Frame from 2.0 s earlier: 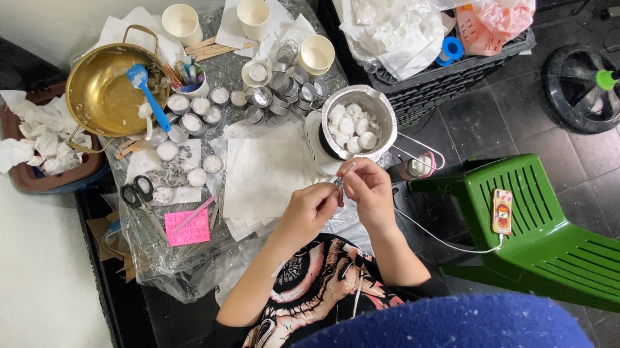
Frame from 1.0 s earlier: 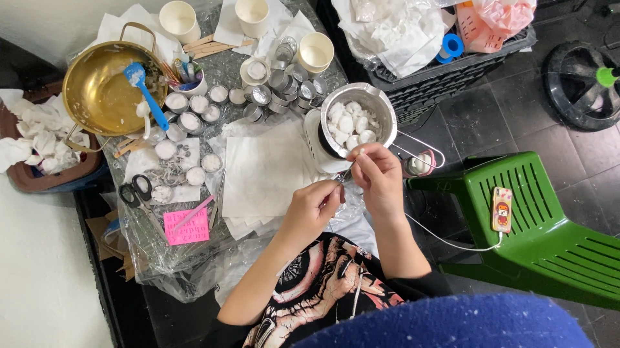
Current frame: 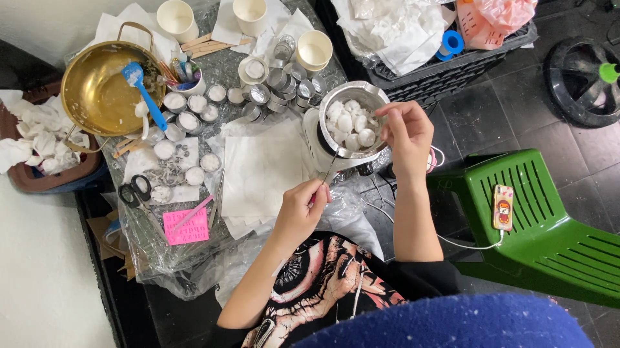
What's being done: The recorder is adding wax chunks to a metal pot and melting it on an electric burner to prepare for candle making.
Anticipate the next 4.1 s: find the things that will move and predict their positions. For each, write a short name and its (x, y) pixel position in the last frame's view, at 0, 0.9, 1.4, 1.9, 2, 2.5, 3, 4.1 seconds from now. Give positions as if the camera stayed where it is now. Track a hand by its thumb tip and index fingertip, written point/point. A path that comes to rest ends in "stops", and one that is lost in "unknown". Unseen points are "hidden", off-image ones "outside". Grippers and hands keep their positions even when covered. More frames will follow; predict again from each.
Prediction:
thin metal pick with pink end: (326, 173) (316, 177) (317, 176) (316, 176) (316, 176) (307, 174) stops
left hand: (325, 187)/(324, 197) (317, 187)/(318, 198) (317, 188)/(318, 198) (316, 188)/(317, 198) (316, 187)/(317, 197) (308, 187)/(311, 199) stops
right hand: (392, 110)/(388, 115) (378, 120)/(382, 114) (378, 119)/(382, 115) (379, 116)/(376, 111) (379, 116)/(376, 112) (377, 117)/(378, 113) (381, 115)/(381, 110) (376, 124)/(381, 104)

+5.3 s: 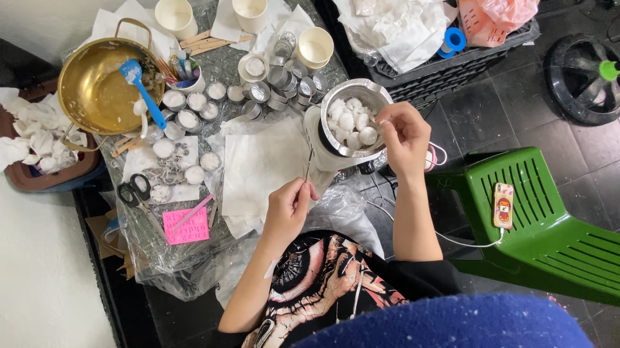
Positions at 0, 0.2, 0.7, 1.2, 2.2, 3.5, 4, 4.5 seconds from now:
thin metal pick with pink end: (308, 171) (308, 171) (308, 172) (307, 171) (237, 172) (274, 170) stops
blue silicone spatula: (142, 91) (142, 91) (142, 91) (142, 91) (142, 91) (260, 87) (364, 114) (393, 116)
left hand: (309, 184)/(312, 197) (309, 184)/(312, 196) (309, 185)/(312, 196) (307, 184)/(310, 196) (230, 187)/(220, 177) (201, 134)/(190, 118) (324, 102)/(317, 77) (369, 107)/(366, 74)
right hand: (385, 123)/(382, 122) (377, 118)/(378, 119) (372, 113)/(371, 109) (377, 117)/(370, 112) (264, 154)/(248, 133) (324, 116)/(317, 102) (424, 139)/(422, 130) (410, 137)/(408, 126)

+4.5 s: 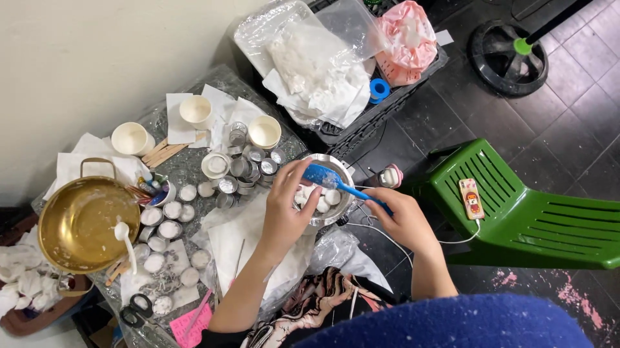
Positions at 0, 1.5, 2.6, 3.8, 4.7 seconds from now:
blue silicone spatula: (346, 188) (365, 193) stops
left hand: (319, 189)/(310, 161) (346, 198)/(336, 165) (349, 194)/(353, 174) (348, 188)/(347, 176) (348, 192)/(353, 175)
right hand: (366, 205)/(363, 194) (384, 207)/(382, 191) (386, 204)/(380, 191) (381, 202)/(379, 187) (381, 204)/(380, 194)

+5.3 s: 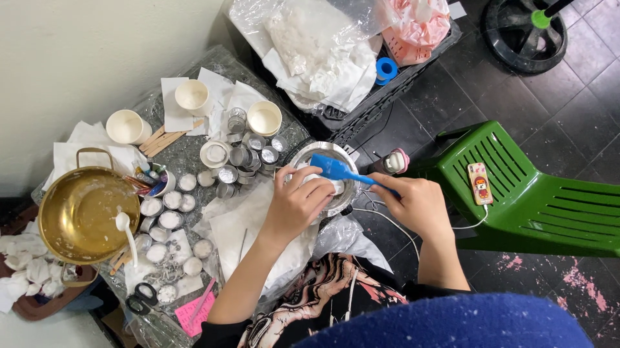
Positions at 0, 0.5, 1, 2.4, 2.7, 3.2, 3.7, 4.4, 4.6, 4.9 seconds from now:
left hand: (330, 196)/(330, 191) (321, 200)/(322, 200) (329, 196)/(323, 184) (329, 187)/(333, 160) (328, 187)/(333, 162) (330, 191)/(331, 162) (334, 189)/(333, 167) (330, 183)/(333, 169) (333, 187)/(335, 168) (337, 185)/(337, 170)

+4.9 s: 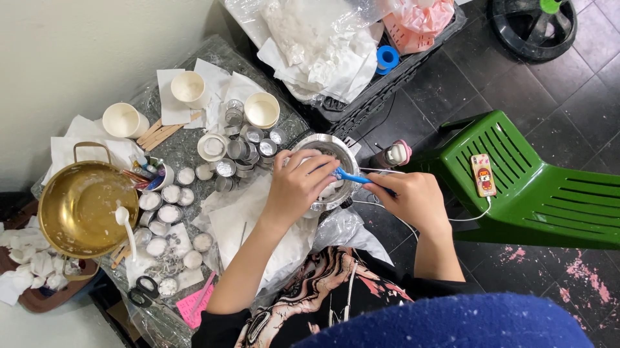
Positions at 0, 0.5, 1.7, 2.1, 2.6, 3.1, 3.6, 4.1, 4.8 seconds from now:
blue silicone spatula: (351, 178) (351, 182) (348, 172) (347, 171) (348, 171) (348, 164) (350, 171) stops
left hand: (336, 179)/(337, 163) (334, 178)/(336, 168) (332, 176)/(333, 169) (333, 179)/(338, 170) (335, 178)/(341, 169) (328, 182)/(327, 177) (327, 168)/(328, 150) (331, 175)/(335, 168) (334, 178)/(336, 172)
right hand: (366, 187)/(369, 177) (365, 189)/(369, 181) (359, 180)/(361, 169) (357, 181)/(359, 170) (356, 180)/(359, 170) (361, 176)/(366, 164) (361, 177)/(361, 167) stops

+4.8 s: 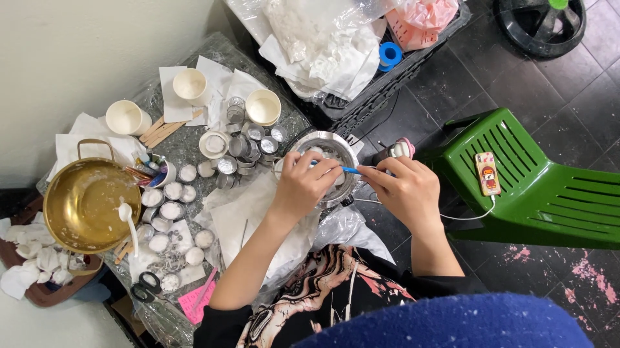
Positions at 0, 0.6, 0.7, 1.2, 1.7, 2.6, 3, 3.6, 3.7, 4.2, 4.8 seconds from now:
blue silicone spatula: (350, 170) (354, 165) (354, 165) (357, 162) (354, 171) (360, 166) (361, 169) (364, 170) (363, 173) (372, 160) (369, 162)
left hand: (335, 176)/(338, 170) (327, 176)/(324, 173) (327, 174)/(323, 171) (318, 177)/(325, 165) (332, 167)/(329, 163) (328, 171)/(321, 148) (329, 168)/(325, 163) (317, 165)/(316, 161) (319, 167)/(312, 168) (314, 169)/(310, 159) (309, 168)/(312, 154)
right hand: (363, 176)/(360, 169) (367, 172)/(366, 162) (366, 172)/(366, 163) (372, 173)/(372, 160) (365, 177)/(364, 168) (388, 171)/(366, 162) (386, 172)/(366, 165) (389, 165)/(377, 160) (389, 174)/(381, 162) (397, 169)/(396, 154) (393, 171)/(392, 156)

